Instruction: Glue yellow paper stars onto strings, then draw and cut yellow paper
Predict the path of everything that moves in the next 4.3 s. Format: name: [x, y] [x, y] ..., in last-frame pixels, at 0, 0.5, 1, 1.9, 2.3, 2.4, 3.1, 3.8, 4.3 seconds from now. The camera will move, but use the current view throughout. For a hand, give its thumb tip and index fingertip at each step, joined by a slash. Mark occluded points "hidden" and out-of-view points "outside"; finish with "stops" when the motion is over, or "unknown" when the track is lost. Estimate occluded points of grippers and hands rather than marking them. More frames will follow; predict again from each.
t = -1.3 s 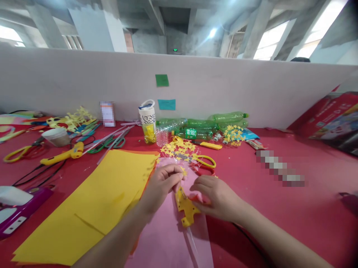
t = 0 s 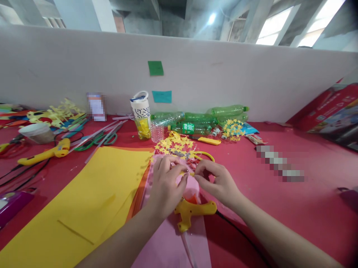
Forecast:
yellow paper star: [193, 175] [189, 175] [187, 175] [176, 171] [172, 169] stops
left hand: [185, 172]/[188, 172] [184, 173]/[189, 174] [184, 174]/[189, 174] [181, 172]/[181, 164] [175, 170]/[174, 155] [170, 165]/[169, 151] [158, 159]/[155, 144] [146, 157]/[145, 149] [178, 188]/[182, 192]
right hand: [198, 176]/[198, 180] [195, 175]/[197, 178] [193, 175]/[198, 178] [212, 164]/[210, 167] [207, 169]/[203, 163] [206, 172]/[201, 166] [220, 178]/[220, 179] [217, 172]/[212, 173] [212, 181]/[204, 179]

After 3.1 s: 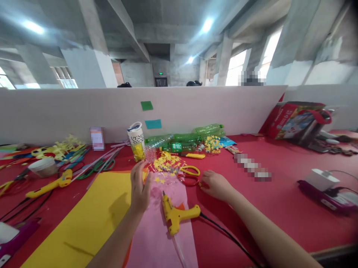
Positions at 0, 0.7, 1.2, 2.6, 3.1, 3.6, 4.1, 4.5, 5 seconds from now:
yellow hot glue gun: [175, 215] [175, 215] [175, 215] [175, 215] [174, 214] [176, 221] [190, 191] stops
yellow paper star: hidden hidden hidden [178, 196] [167, 188] [154, 175] [179, 195] [177, 193] [162, 180]
left hand: [150, 174]/[147, 162] [141, 174]/[140, 168] [165, 193]/[168, 196] [176, 199]/[179, 202] [166, 188]/[166, 196] [151, 176]/[151, 178] [177, 197]/[180, 201] [173, 194]/[174, 200] [161, 182]/[163, 186]
right hand: [203, 185]/[203, 186] [199, 180]/[195, 182] [191, 186]/[185, 184] [184, 198]/[177, 197] [185, 212]/[177, 205] [188, 225]/[181, 217] [181, 196]/[187, 197] [183, 193]/[184, 194] [184, 198]/[186, 199]

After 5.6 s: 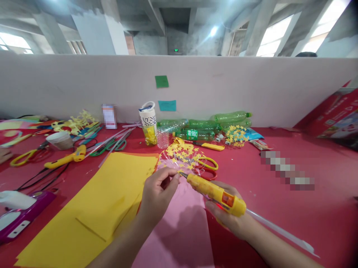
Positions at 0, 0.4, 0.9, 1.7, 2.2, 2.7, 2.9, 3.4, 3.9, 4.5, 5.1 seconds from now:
yellow hot glue gun: [217, 195] [217, 195] [217, 195] [192, 210] stops
yellow paper star: [180, 172] [180, 172] [180, 173] [193, 179] [203, 171] [200, 181] [196, 181] [189, 181] [189, 181] [187, 179] [187, 177]
left hand: [178, 175]/[180, 181] [178, 176]/[179, 182] [175, 180]/[181, 180] [192, 181]/[192, 188] [186, 176]/[187, 173] [187, 180]/[188, 169] [184, 179]/[187, 174] [184, 181]/[188, 180] [183, 180]/[189, 178] [184, 179]/[187, 178] [177, 175]/[177, 170]
right hand: [207, 202]/[212, 202] [206, 203]/[212, 204] [207, 199]/[215, 206] [205, 187]/[200, 184] [206, 173]/[206, 175] [203, 181]/[202, 184] [199, 182]/[199, 185] [194, 183]/[195, 184] [194, 182]/[194, 181] [195, 187]/[187, 182] [216, 171]/[208, 170]

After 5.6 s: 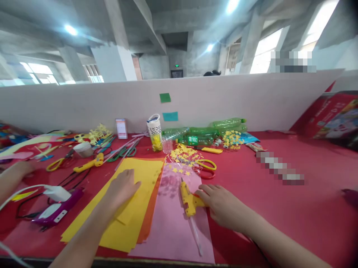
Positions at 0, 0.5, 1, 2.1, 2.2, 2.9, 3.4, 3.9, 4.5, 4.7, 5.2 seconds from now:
yellow hot glue gun: [190, 200] [190, 204] [191, 205] [227, 163] [231, 163] stops
small yellow paper sheet: [124, 203] [139, 204] [142, 201] [209, 210] [209, 208] [208, 196] [209, 196] [210, 199] [211, 198] [208, 191] [210, 193]
pink pencil: hidden hidden hidden hidden hidden hidden [192, 144] [224, 146] [230, 153] [250, 168] [242, 186]
left hand: [138, 181]/[135, 174] [138, 187]/[137, 179] [144, 189]/[142, 187] [208, 201]/[215, 202] [211, 202]/[215, 203] [215, 206]/[213, 199] [212, 203]/[215, 195] [209, 201]/[216, 198] [210, 221]/[208, 200] [207, 201]/[207, 204] [213, 209]/[212, 206]
right hand: [211, 206]/[196, 197] [210, 204]/[194, 196] [214, 207]/[194, 196] [229, 162]/[221, 158] [215, 156]/[211, 155] [194, 151]/[194, 147] [200, 147]/[199, 145] [232, 149]/[231, 150] [234, 168]/[231, 165] [234, 167]/[234, 168] [231, 176]/[229, 175]

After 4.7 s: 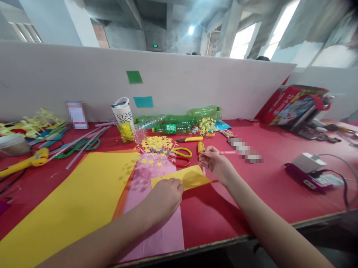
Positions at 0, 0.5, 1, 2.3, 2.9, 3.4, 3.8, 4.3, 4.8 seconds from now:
small yellow paper sheet: [181, 180] [182, 182] [189, 186] [175, 186] [169, 184] stops
pink pencil: [220, 153] [213, 171] [214, 171] [200, 155] [208, 158] stops
scissors with yellow and red handles: [175, 154] [175, 154] [175, 154] [172, 144] stops
left hand: [179, 190]/[180, 192] [185, 197]/[185, 194] [182, 190]/[182, 191] [184, 188]/[189, 179] [184, 184]/[188, 179] [190, 183]/[190, 177] stops
right hand: [206, 153]/[206, 154] [204, 162]/[202, 162] [191, 165]/[187, 170] [186, 150]/[185, 152] [193, 163]/[194, 162] [193, 165]/[195, 165] [193, 165]/[195, 166] [193, 163]/[195, 163] [196, 165]/[196, 164]

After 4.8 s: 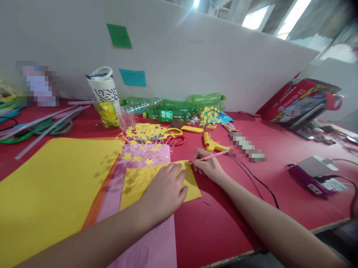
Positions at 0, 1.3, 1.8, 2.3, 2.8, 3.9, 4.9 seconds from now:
left hand: [187, 185]/[187, 174] [186, 185]/[188, 176] [187, 185]/[187, 176] [186, 185]/[188, 175] [185, 183]/[186, 170] [182, 182]/[181, 175] [179, 183]/[181, 177]
right hand: [195, 163]/[196, 162] [194, 163]/[195, 163] [194, 164]/[196, 165] [192, 166]/[194, 167] [196, 153]/[197, 156] [190, 164]/[192, 165] [193, 166]/[195, 166]

